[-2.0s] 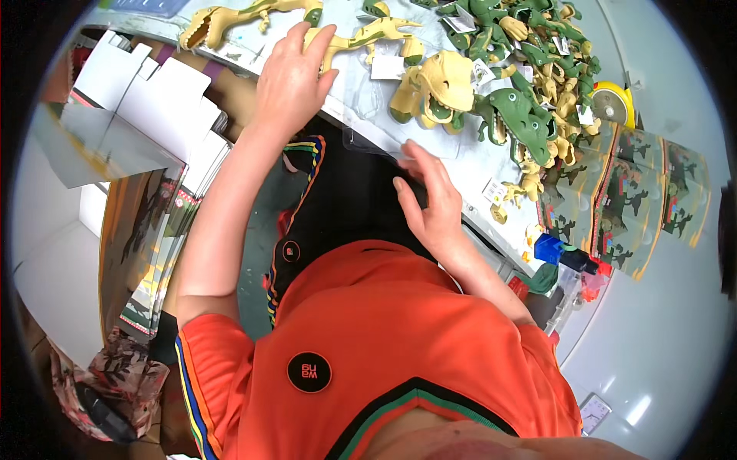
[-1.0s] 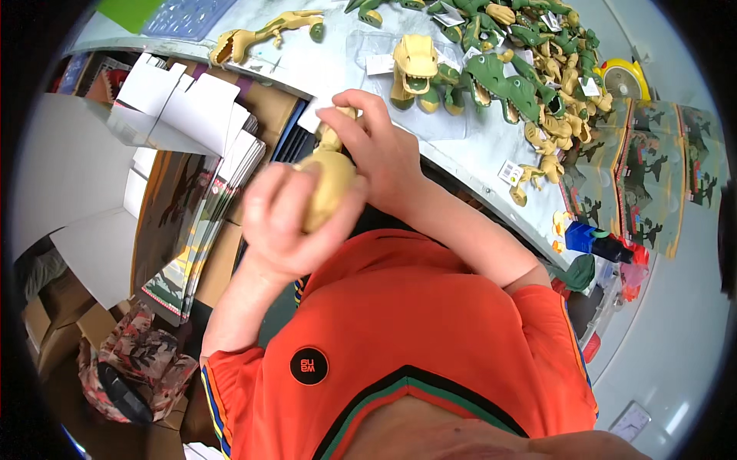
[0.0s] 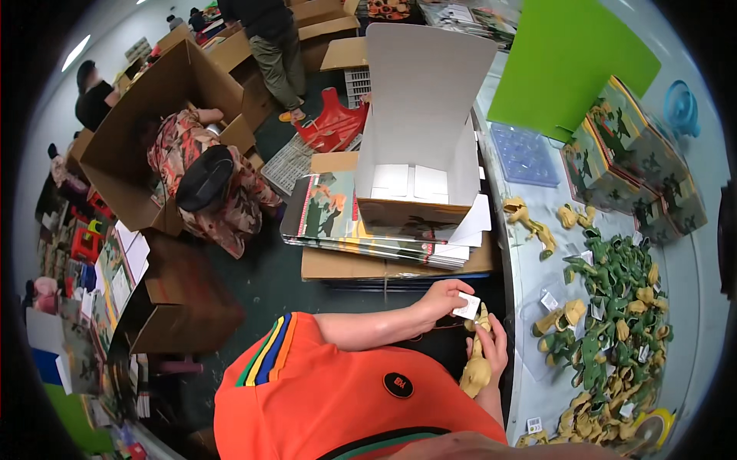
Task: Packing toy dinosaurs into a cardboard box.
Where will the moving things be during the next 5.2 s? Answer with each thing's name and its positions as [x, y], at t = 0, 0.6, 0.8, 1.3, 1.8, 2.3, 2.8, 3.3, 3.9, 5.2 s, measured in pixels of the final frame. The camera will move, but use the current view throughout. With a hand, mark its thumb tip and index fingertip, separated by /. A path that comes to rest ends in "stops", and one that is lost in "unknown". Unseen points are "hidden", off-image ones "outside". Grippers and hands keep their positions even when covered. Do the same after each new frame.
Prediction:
yellow toy dinosaur: [479, 348] [480, 356] [482, 365] [516, 350] [528, 352] [531, 335] [528, 331] [529, 328] [534, 322] [546, 308]
left hand: [466, 302]/[472, 293] [461, 339]/[472, 334] [466, 340]/[476, 332] [485, 310]/[497, 305] [500, 340]/[515, 327] [496, 328]/[509, 317] [496, 326]/[509, 315] [531, 296]/[543, 290] [537, 293]/[533, 290] [539, 290]/[540, 290]
right hand: [470, 338]/[478, 326] [464, 343]/[482, 322] [462, 349]/[487, 332] [509, 332]/[530, 323] [527, 337]/[544, 333] [523, 324]/[542, 317] [522, 320]/[542, 313] [522, 321]/[543, 313] [525, 318]/[546, 309] [535, 308]/[548, 301]

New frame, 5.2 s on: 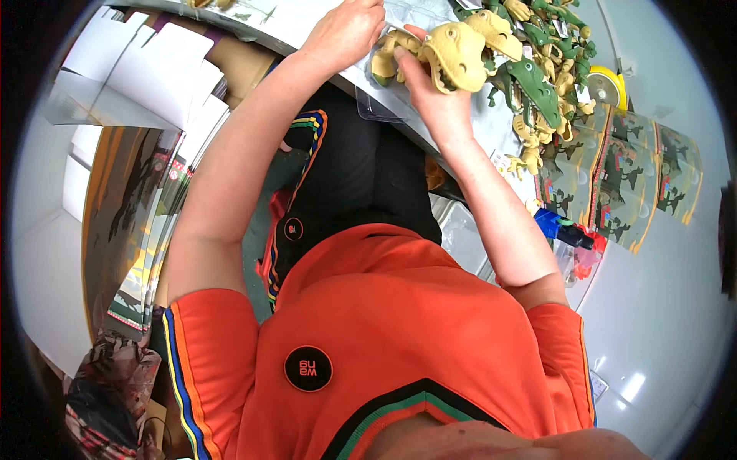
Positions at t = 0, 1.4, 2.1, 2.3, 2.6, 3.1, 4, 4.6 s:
yellow toy dinosaur: [424, 53] [447, 58] [434, 57] [435, 56] [434, 60] [477, 64] stops
green toy dinosaur: hidden hidden hidden hidden hidden [557, 97] [550, 87] [601, 42]
left hand: [375, 24]/[375, 23] [355, 76]/[375, 21] [378, 124]/[368, 79] [378, 123]/[368, 77] [377, 127]/[364, 74] [308, 89]/[318, 62] [258, 75]/[258, 62] [536, 7]/outside
right hand: [397, 55]/[406, 32] [384, 55]/[395, 46] [396, 57]/[410, 41] [393, 53]/[408, 37] [386, 62]/[411, 36] [392, 123]/[405, 99] [532, 106]/[543, 91] [605, 76]/[628, 79]

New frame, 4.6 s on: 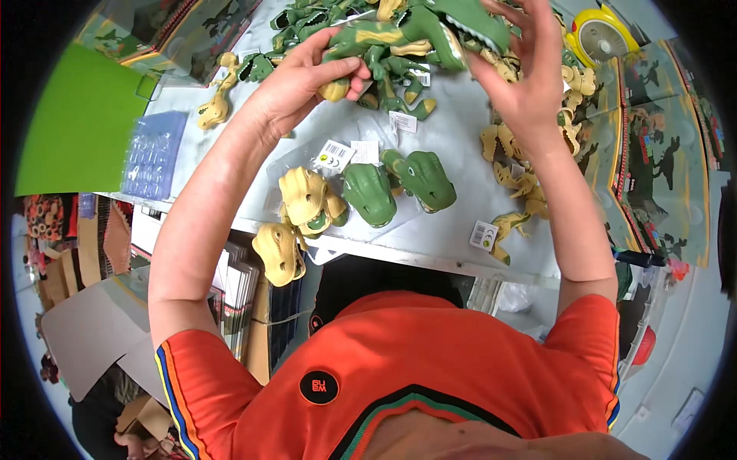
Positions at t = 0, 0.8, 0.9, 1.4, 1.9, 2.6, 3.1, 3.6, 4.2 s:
green toy dinosaur: [409, 37] [388, 40] [387, 39] [379, 49] [390, 43] [422, 63] [406, 82] [395, 100] [406, 126]
left hand: [364, 59]/[368, 43] [362, 70]/[368, 19] [353, 55]/[362, 23] [327, 50]/[333, 43] [358, 49]/[358, 39] [341, 122]/[344, 120] [355, 139]/[365, 140] [369, 144]/[388, 144] [326, 120]/[337, 127]
right hand: [491, 60]/[526, 23] [372, 45]/[380, 29] [373, 48]/[383, 30] [373, 43]/[376, 24] [385, 39]/[386, 27] [406, 60]/[405, 45] [391, 86]/[390, 73] [377, 115]/[372, 98] [382, 144]/[377, 114]

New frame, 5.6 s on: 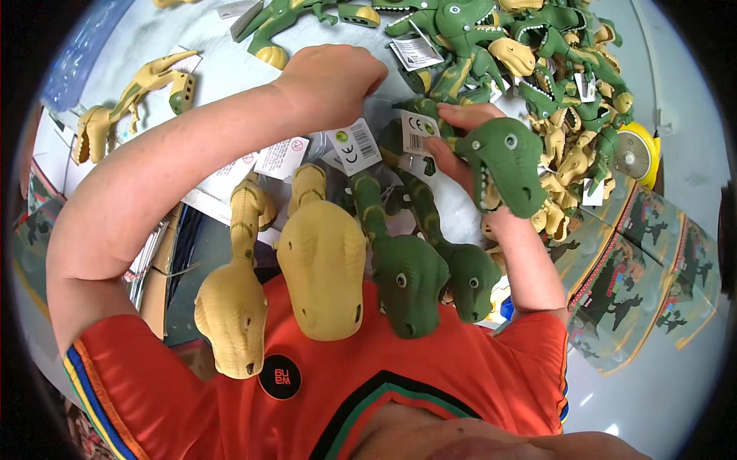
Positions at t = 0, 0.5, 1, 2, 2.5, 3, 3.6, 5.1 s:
green toy dinosaur: [463, 145] [454, 128] [345, 137] [479, 168] [453, 183] [435, 199] [451, 197] [459, 204]
left hand: [346, 91]/[361, 88] [346, 95]/[363, 89] [335, 76]/[362, 67] [333, 105]/[378, 95] [349, 105]/[365, 96] [345, 103]/[356, 102] [349, 100]/[358, 99] [339, 99]/[351, 97]
right hand: [426, 139]/[442, 115] [426, 160]/[433, 105] [523, 73]/[524, 38] [442, 133]/[447, 103] [431, 150]/[419, 124] [430, 165]/[403, 140] [437, 170]/[412, 138] [437, 163]/[412, 126]

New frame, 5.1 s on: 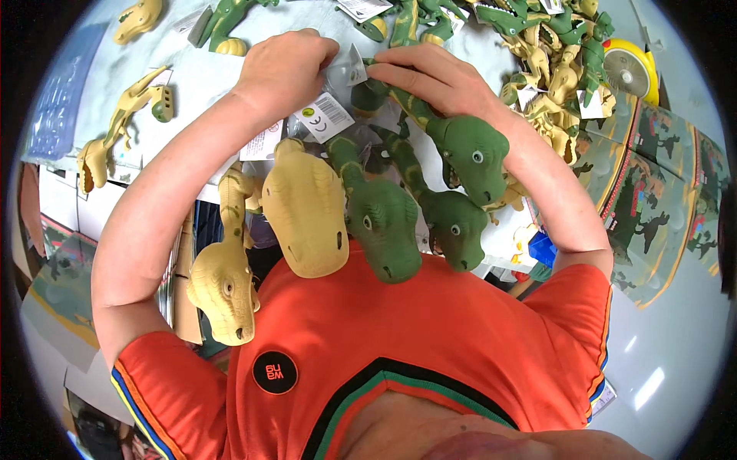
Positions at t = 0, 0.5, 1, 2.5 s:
green toy dinosaur: [435, 127] [423, 105] [420, 108] [420, 111]
green toy dinosaur: [411, 18] [411, 18] [411, 18] outside
left hand: [309, 70]/[320, 66] [310, 70]/[318, 66] [308, 72]/[334, 49] outside
right hand: [413, 101]/[376, 70] [404, 97]/[367, 70] [418, 86]/[380, 52] unknown

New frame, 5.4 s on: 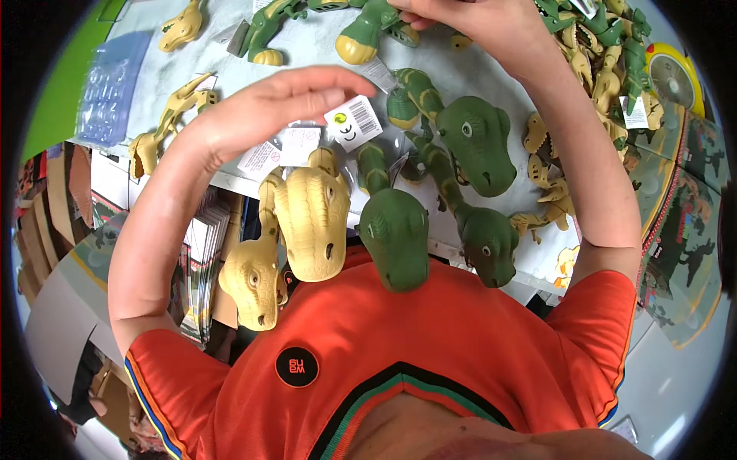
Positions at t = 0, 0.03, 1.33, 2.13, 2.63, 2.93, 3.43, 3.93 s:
green toy dinosaur: [378, 17] [376, 17] [398, 112] [416, 133] [413, 131] [405, 127] [406, 129] [433, 135]
left hand: [350, 97]/[366, 97] [349, 101]/[370, 97] [299, 236]/[355, 156] [338, 97]/[343, 78] [335, 96]/[339, 85] stops
right hand: outside outside [381, 100]/[363, 89] [411, 110]/[373, 115] [414, 113]/[371, 112] [408, 114]/[361, 111] [408, 105]/[357, 112] [439, 110]/[380, 100]

